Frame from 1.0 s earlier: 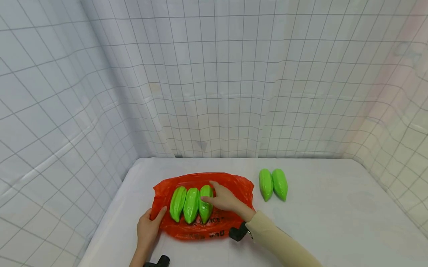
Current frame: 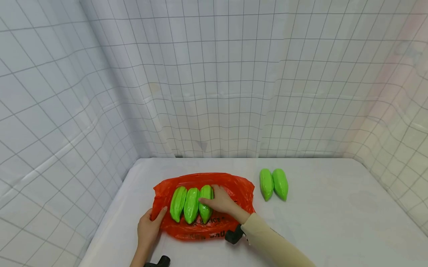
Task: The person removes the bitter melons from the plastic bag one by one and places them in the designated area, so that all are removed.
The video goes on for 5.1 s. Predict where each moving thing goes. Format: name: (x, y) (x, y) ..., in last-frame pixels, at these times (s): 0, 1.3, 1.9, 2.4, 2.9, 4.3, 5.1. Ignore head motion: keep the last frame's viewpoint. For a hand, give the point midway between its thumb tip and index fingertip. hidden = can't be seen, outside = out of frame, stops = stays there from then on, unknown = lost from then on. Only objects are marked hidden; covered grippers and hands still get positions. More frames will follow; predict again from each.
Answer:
green bitter melon: (206, 203) (208, 202) (208, 201) (208, 200) (208, 199) (211, 195) (219, 191)
right hand: (199, 192) (201, 191) (201, 190) (201, 189) (201, 189) (204, 183) (212, 179)

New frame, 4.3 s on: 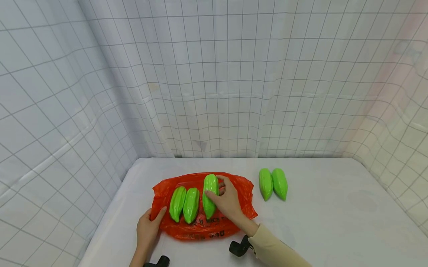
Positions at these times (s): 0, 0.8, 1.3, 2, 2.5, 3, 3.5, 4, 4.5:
green bitter melon: (211, 195) (218, 191) (226, 187) (238, 183) (245, 181) (254, 178) (262, 176) (271, 172) (280, 171)
right hand: (204, 183) (212, 179) (221, 176) (232, 172) (239, 170) (249, 167) (257, 165) (266, 162) (275, 161)

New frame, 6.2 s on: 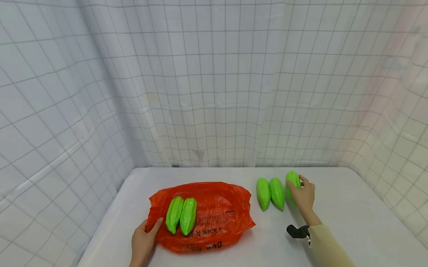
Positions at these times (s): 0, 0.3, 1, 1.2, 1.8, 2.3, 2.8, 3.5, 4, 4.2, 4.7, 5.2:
right hand: (287, 178) (287, 181) (287, 182) (286, 183) (286, 184) (285, 184) (285, 184) (286, 184) (289, 182) (290, 180) (281, 174) (261, 172)

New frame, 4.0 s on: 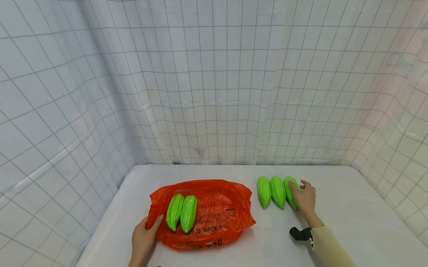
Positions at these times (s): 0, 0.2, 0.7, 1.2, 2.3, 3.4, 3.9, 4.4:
right hand: (290, 181) (291, 178) (282, 173) (263, 171) (212, 182) (182, 195) (180, 199) (183, 202)

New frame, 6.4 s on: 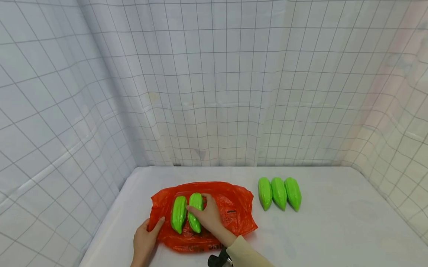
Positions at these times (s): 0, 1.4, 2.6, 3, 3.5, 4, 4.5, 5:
green bitter melon: (195, 212) (211, 197) (244, 197) (255, 200) (267, 205) (273, 211) (277, 216) (278, 219)
right hand: (187, 201) (204, 184) (236, 184) (247, 187) (259, 192) (265, 200) (267, 204) (268, 208)

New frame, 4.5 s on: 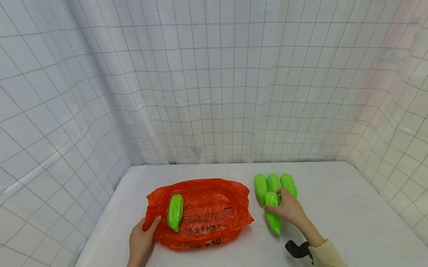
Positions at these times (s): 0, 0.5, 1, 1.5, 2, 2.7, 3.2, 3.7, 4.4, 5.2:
right hand: (264, 201) (265, 205) (265, 206) (264, 207) (264, 205) (266, 204) (266, 193) (253, 188) (231, 188) (197, 191)

